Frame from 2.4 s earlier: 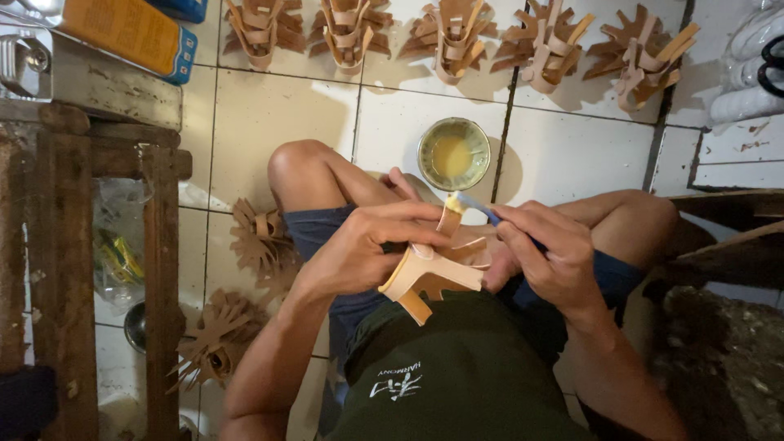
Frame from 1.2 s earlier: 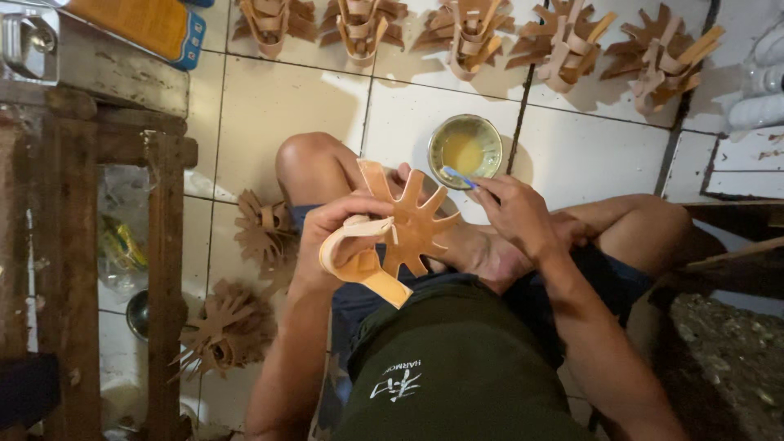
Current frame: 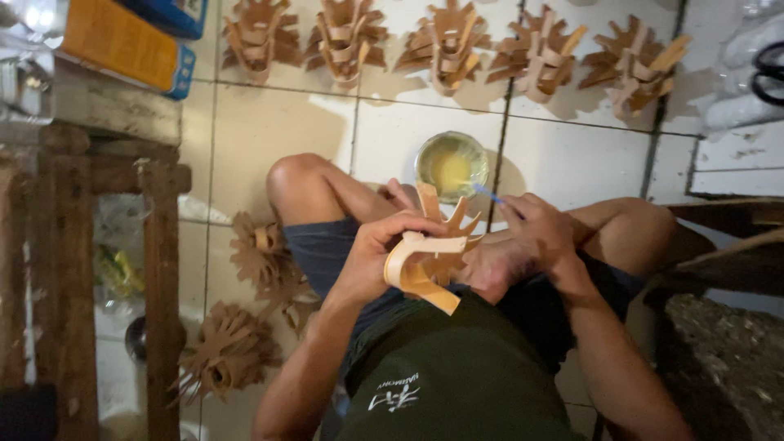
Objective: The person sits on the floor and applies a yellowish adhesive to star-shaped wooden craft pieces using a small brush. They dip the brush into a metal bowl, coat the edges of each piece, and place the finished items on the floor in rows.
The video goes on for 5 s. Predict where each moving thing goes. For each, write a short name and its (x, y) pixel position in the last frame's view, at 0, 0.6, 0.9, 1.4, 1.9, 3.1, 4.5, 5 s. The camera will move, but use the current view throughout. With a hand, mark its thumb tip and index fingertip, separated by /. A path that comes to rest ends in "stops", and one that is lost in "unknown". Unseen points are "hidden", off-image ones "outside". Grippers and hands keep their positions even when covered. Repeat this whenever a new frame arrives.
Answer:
tan star-shaped piece with straps: (434, 249) (428, 252) (425, 264) (428, 267) (434, 260) (434, 257) (428, 275) (429, 280)
small blue glue brush: (486, 194) (511, 184) (522, 186) (522, 195) (493, 198) (479, 205) (503, 203) (491, 226)
left hand: (430, 256)/(438, 231) (423, 265)/(432, 231) (422, 281)/(436, 245) (426, 280)/(441, 252) (432, 272)/(446, 244) (434, 265)/(445, 237) (430, 283)/(445, 258) (419, 276)/(446, 254)
right hand: (504, 208)/(505, 201) (519, 205)/(515, 192) (532, 208)/(527, 191) (535, 216)/(526, 200) (512, 220)/(505, 204) (499, 223)/(492, 206) (520, 224)/(511, 210) (516, 242)/(505, 230)

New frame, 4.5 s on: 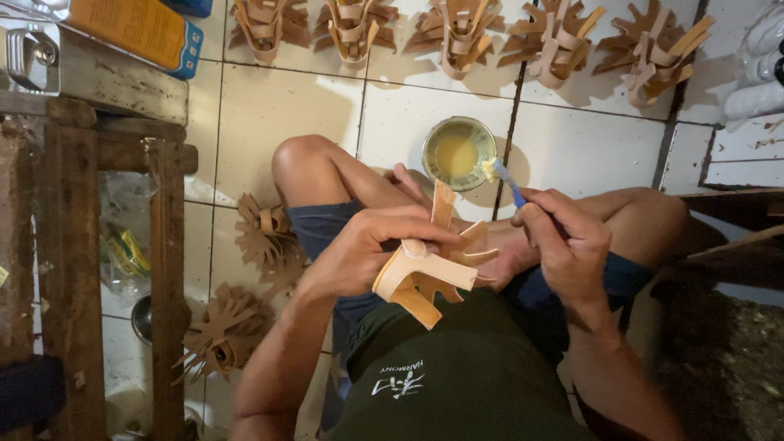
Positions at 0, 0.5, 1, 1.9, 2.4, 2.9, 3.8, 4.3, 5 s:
tan star-shaped piece with straps: (434, 257) (435, 262) (439, 266) (409, 217) (451, 238) (435, 253) (442, 238) (464, 218) (436, 230)
small blue glue brush: (512, 187) (499, 209) (503, 199) (491, 171) (563, 191) (502, 198) (553, 176) (586, 176) (558, 195)
left hand: (436, 265)/(452, 241) (424, 258)/(453, 236) (426, 270)/(453, 242) (396, 209)/(406, 192) (447, 251)/(465, 215) (442, 258)/(459, 229) (437, 236)/(450, 221) (383, 193)/(425, 178) (444, 242)/(451, 201)
right hand: (528, 209)/(520, 195) (524, 226)/(514, 214) (526, 221)/(519, 200) (520, 185)/(521, 183) (593, 215)/(594, 203) (538, 208)/(532, 188) (547, 199)/(536, 189) (542, 196)/(542, 196) (587, 206)/(577, 202)

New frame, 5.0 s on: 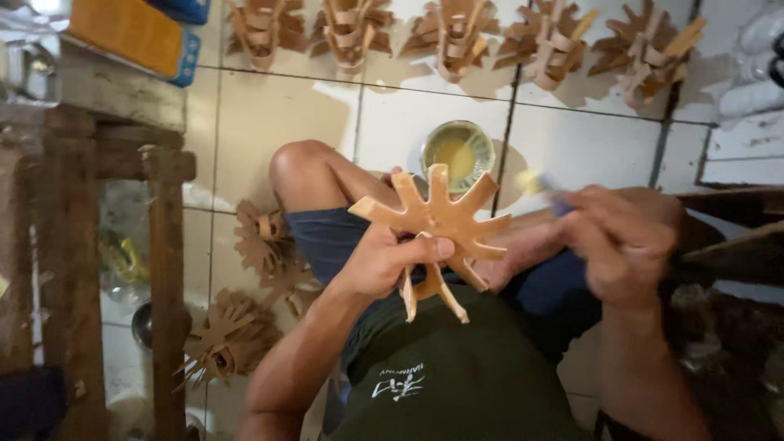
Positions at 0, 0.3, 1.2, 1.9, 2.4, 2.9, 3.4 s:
tan star-shaped piece with straps: (434, 233) (429, 237) (426, 220) (425, 207) (424, 206) (420, 181) (415, 182)
small blue glue brush: (554, 197) (536, 204) (520, 202) (537, 219) (533, 173) (521, 198) (512, 158)
left hand: (442, 246)/(448, 204) (437, 255)/(455, 208) (429, 225)/(439, 220) (419, 204)/(439, 195) (418, 205)/(434, 192) (407, 172)/(453, 187) (400, 179)/(432, 187)
right hand: (583, 208)/(573, 204) (550, 214)/(545, 201) (546, 221)/(534, 209) (557, 228)/(551, 216) (549, 197)/(543, 182) (536, 214)/(533, 201) (520, 179)/(518, 164)

